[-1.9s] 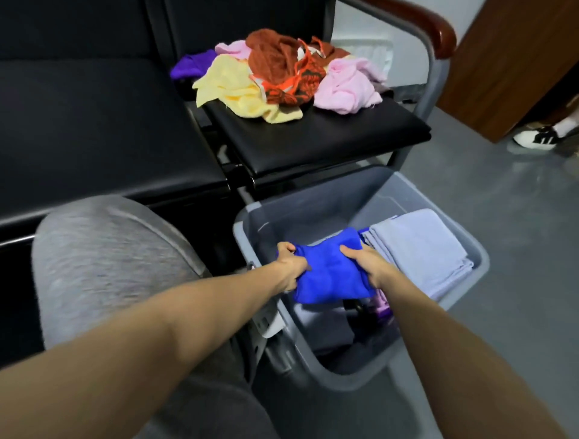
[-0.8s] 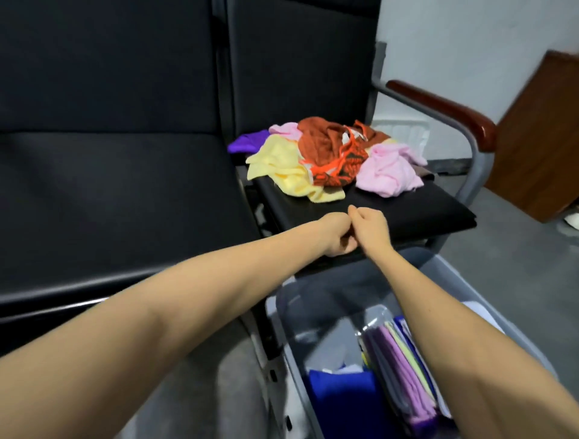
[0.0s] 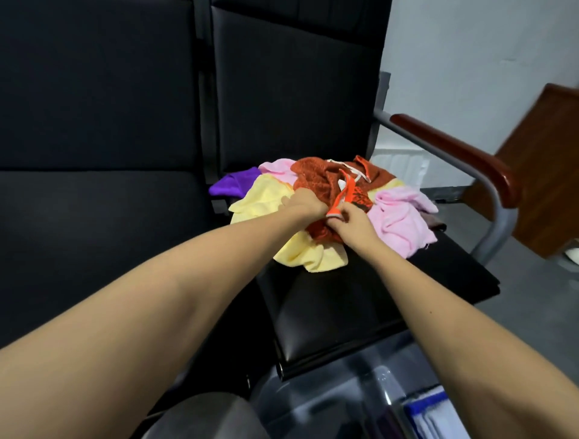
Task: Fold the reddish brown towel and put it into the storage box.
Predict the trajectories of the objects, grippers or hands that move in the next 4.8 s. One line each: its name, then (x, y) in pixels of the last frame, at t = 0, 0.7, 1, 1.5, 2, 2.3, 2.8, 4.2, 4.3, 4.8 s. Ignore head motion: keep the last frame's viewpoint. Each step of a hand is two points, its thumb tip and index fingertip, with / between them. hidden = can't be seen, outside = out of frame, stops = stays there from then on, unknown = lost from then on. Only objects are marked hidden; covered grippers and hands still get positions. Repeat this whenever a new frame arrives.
reddish brown towel with orange leaf border: (327, 190) (327, 187) (315, 190) (326, 195) (183, 27) (64, 186) (32, 202) (7, 225) (10, 230) (10, 239)
left hand: (330, 204)/(316, 201) (321, 168)/(312, 170) (307, 163)/(301, 168) (302, 156)/(323, 170) outside (26, 153)/(32, 151) (56, 270)/(41, 244) outside outside outside
right hand: (330, 222)/(331, 221) (354, 180)/(366, 184) (348, 183)/(332, 187) (363, 161)/(337, 160) outside/(230, 8) (67, 224)/(110, 164) (109, 247)/(103, 211) (114, 215)/(107, 200) (113, 218)/(96, 208) (116, 233)/(118, 218)

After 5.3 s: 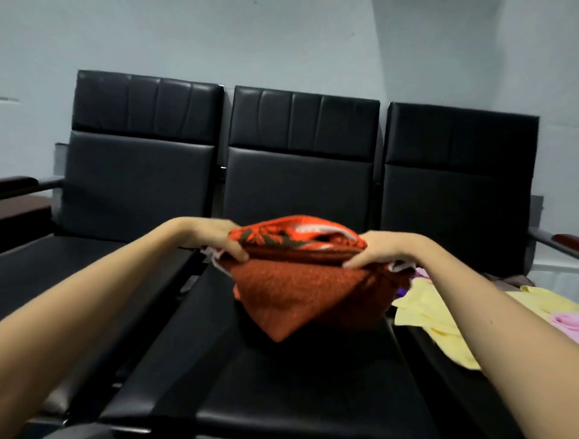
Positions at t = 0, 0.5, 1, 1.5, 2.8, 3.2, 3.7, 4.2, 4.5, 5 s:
reddish brown towel with orange leaf border: (303, 276) (302, 240) (309, 180) (302, 343) (306, 333) (298, 358) (304, 337) (305, 352) (301, 364) (304, 348)
left hand: (243, 270)/(247, 262) (254, 199)/(254, 196) (248, 165)/(243, 160) (234, 311)/(238, 315) (268, 263)/(269, 260) (258, 280)/(262, 277) (260, 276)/(258, 274) (261, 284)/(263, 275) (267, 286)/(260, 275) (251, 256)/(250, 249)
right hand: (339, 272)/(340, 266) (354, 202)/(346, 192) (366, 186)/(353, 175) (365, 335)/(354, 337) (345, 274)/(346, 266) (348, 294)/(349, 282) (355, 290)/(357, 292) (359, 296)/(354, 290) (364, 299)/(362, 291) (374, 272)/(375, 266)

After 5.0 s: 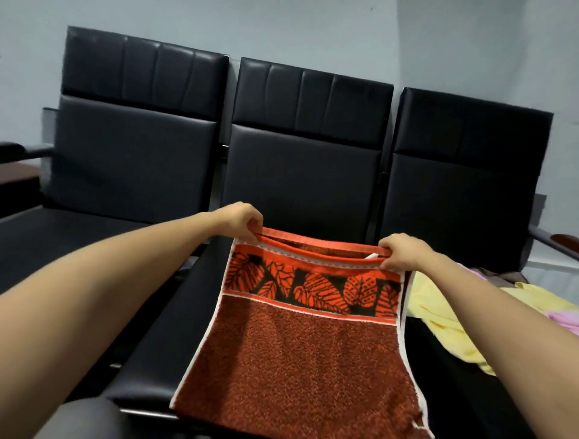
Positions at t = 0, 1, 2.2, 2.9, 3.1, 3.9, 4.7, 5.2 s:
reddish brown towel with orange leaf border: (306, 337) (308, 206) (294, 300) (286, 325) (286, 326) (289, 319) (280, 311) (285, 316)
left hand: (255, 242)/(254, 235) (245, 135)/(250, 129) (287, 262)/(293, 241) (288, 293)/(281, 284) (289, 296)/(282, 291) (279, 304)/(278, 305) (278, 289)/(274, 295) (274, 270)/(269, 264)
right hand: (380, 264)/(381, 258) (400, 163)/(388, 153) (339, 288)/(347, 275) (320, 307)/(320, 287) (330, 311)/(330, 296) (329, 274)/(317, 264) (316, 292)/(335, 287) (326, 281)/(333, 282)

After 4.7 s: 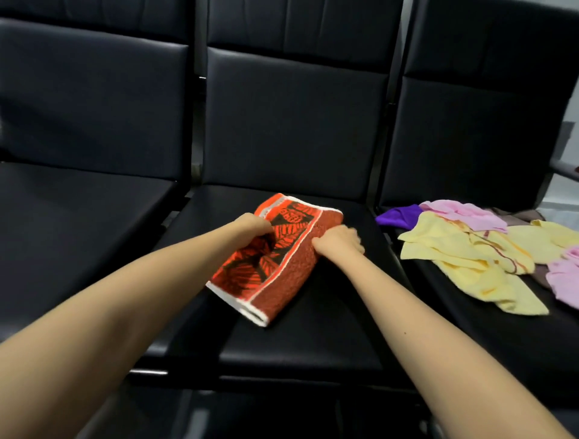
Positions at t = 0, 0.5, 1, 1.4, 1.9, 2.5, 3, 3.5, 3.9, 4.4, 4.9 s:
reddish brown towel with orange leaf border: (276, 258) (281, 262) (299, 225) (301, 235) (327, 224) (478, 282) outside outside outside outside hidden
plain yellow towel: (463, 262) (463, 262) (463, 262) (463, 262) (463, 262) (463, 262) (463, 262) (463, 262) (463, 262) (463, 262) (481, 252)
left hand: (273, 236)/(268, 243) (267, 214)/(260, 207) (275, 241)/(265, 234) (279, 236)/(265, 245) (292, 215)/(293, 214) (428, 246)/(439, 244) outside outside outside (539, 287)/(540, 288) (477, 256)/(479, 263)
right hand: (315, 238)/(337, 232) (327, 224)/(335, 223) (338, 258)/(339, 252) (332, 230)/(334, 244) (361, 236)/(350, 226) (494, 259)/(481, 260) outside outside outside (552, 289)/(558, 303) (495, 273)/(492, 257)

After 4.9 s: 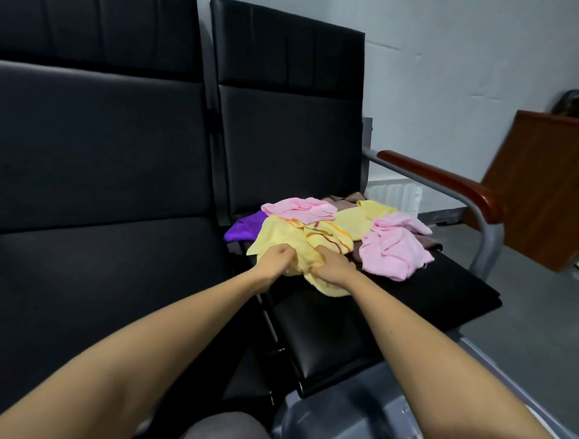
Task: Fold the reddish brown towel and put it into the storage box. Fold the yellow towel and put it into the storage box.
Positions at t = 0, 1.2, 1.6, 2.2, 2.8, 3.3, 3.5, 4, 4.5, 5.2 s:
plain yellow towel: (294, 249) (316, 283) (336, 259) (244, 231) (42, 279) (22, 310) (13, 311) (26, 304) (45, 297) outside
left hand: (295, 252)/(294, 259) (317, 248)/(320, 248) (325, 244)/(313, 235) (248, 218)/(251, 207) (67, 282)/(83, 268) (65, 324)/(81, 311) (64, 333)/(84, 302) outside/(6, 250) outside/(25, 315) outside
right hand: (309, 264)/(311, 248) (313, 260)/(320, 235) unknown

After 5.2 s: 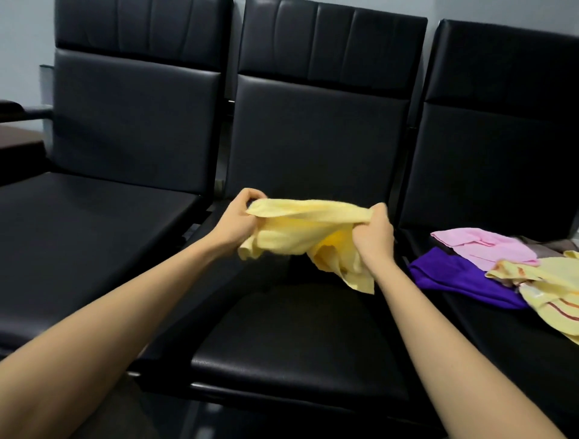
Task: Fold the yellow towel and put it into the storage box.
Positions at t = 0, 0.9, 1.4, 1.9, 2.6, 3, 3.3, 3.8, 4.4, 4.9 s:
plain yellow towel: (312, 231) (335, 226) (323, 277) (332, 183) (322, 226) (312, 296) (308, 299) (302, 304) (295, 318) (313, 297)
left hand: (274, 219)/(276, 207) (292, 203)/(300, 191) (257, 267)/(260, 268) (282, 108)/(281, 104) (257, 237)/(263, 230) (253, 257)/(255, 260) (254, 214)/(248, 218) (253, 222)/(249, 223) (248, 229)/(246, 231) (246, 195)/(249, 196)
right hand: (367, 227)/(362, 215) (370, 203)/(369, 198) (372, 279)/(369, 280) (390, 119)/(387, 114) (397, 263)/(383, 267) (359, 266)/(352, 264) (350, 241)/(355, 249) (352, 230)/(356, 230) (362, 249)/(361, 248) (377, 205)/(377, 201)

